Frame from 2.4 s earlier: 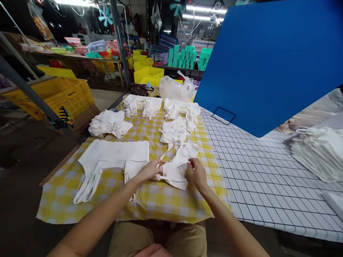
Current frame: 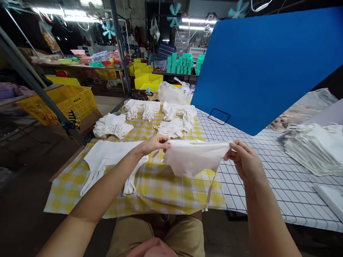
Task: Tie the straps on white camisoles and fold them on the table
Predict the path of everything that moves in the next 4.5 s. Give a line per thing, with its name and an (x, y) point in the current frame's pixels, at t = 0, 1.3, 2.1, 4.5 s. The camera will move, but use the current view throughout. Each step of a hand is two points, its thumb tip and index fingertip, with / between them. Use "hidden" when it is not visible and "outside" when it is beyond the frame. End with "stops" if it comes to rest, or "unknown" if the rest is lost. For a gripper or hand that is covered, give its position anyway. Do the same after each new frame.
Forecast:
white camisole: (196, 157) (185, 175) (181, 185) (193, 180)
left hand: (173, 148)/(169, 149) (180, 145)/(180, 139) (179, 176)/(175, 169) (152, 151)/(151, 154)
right hand: (230, 143)/(229, 148) (194, 147)/(193, 150) (184, 159)/(179, 160) (230, 165)/(233, 170)

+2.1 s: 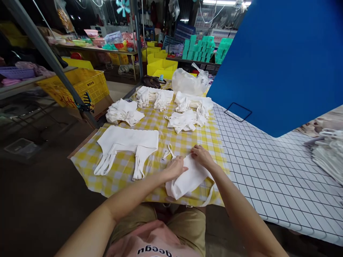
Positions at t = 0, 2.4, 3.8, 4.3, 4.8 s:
white camisole: (189, 178) (207, 179) (188, 158) (191, 154) (187, 152)
left hand: (188, 170)/(185, 162) (168, 142)/(165, 145) (167, 141)/(166, 139) (173, 144)/(171, 136) (206, 178)/(208, 164)
right hand: (194, 154)/(189, 154) (253, 167)/(254, 173) (214, 155)/(215, 156) (217, 153)/(217, 152) (204, 206)/(197, 207)

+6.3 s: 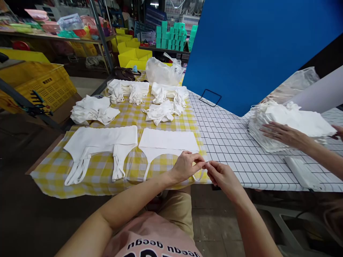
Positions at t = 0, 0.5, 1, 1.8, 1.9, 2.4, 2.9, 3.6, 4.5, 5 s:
left hand: (206, 164)/(205, 165) (197, 165)/(196, 168) (186, 159)/(180, 161) (181, 146)/(182, 148) (182, 146)/(182, 148) (181, 146)/(182, 148) (181, 146)/(181, 148) (161, 150)/(168, 143) (149, 171)/(154, 162) (158, 168)/(159, 170)
right hand: (204, 162)/(208, 173) (199, 166)/(200, 170) (189, 159)/(188, 162) (187, 146)/(186, 148) (187, 146)/(185, 148) (187, 145)/(185, 148) (185, 144)/(183, 146) (185, 189)/(183, 186) (162, 206)/(160, 210) (180, 156)/(175, 153)

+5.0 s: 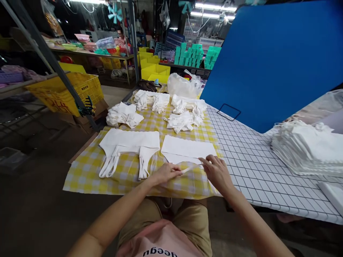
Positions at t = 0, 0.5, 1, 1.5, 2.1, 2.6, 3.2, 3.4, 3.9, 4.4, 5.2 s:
left hand: (182, 173)/(182, 176) (178, 166)/(179, 170) (178, 172)/(178, 174) (179, 165)/(181, 163) (184, 160)/(184, 164) (178, 154)/(178, 155) (179, 152)/(179, 153) (178, 152)/(179, 153) (178, 151)/(177, 154) (175, 153)/(179, 154) (171, 155)/(179, 154)
right hand: (205, 165)/(199, 160) (185, 164)/(184, 167) (194, 159)/(192, 161) (193, 160)/(189, 158) (184, 159)/(184, 160) (186, 157)/(182, 155) (185, 154)/(181, 153) (186, 153)/(181, 153) (183, 153)/(179, 153) (183, 157)/(181, 155) (180, 161)/(182, 159)

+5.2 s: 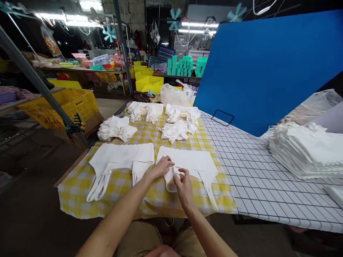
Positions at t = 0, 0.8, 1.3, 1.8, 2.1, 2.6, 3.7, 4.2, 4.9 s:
white camisole: (186, 163) (186, 162) (197, 133) (187, 178) (187, 180) (202, 192) (191, 157) (177, 142) (116, 158)
right hand: (175, 176)/(177, 173) (207, 155)/(210, 156) (223, 137)/(224, 138) (226, 197)/(220, 196) (224, 197)/(217, 194) (253, 180)/(249, 180) (222, 149)/(222, 152) (223, 125)/(225, 131) (149, 147)/(153, 152)

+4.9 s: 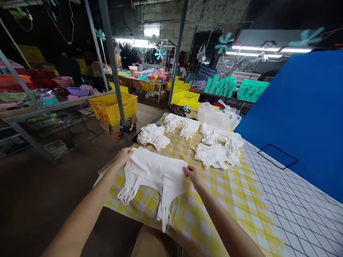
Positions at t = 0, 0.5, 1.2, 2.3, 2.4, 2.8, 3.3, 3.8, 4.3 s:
white camisole: (210, 155) (210, 155) (213, 153) (208, 208) (208, 208) (215, 211) (226, 212) (238, 204) (226, 215)
left hand: (134, 150)/(133, 154) (139, 148)/(138, 149) (166, 160)/(168, 152) (191, 209)/(193, 198) (192, 211)/(193, 201) (201, 204)/(200, 207) (201, 178)/(201, 181) (198, 166)/(198, 170) (202, 177)/(199, 181)
right hand: (184, 166)/(187, 173) (183, 164)/(183, 167) (204, 158)/(202, 160) (228, 209)/(225, 204) (220, 212)/(218, 202) (245, 218)/(233, 211) (271, 232)/(260, 225) (302, 241)/(300, 240) (270, 221)/(273, 224)

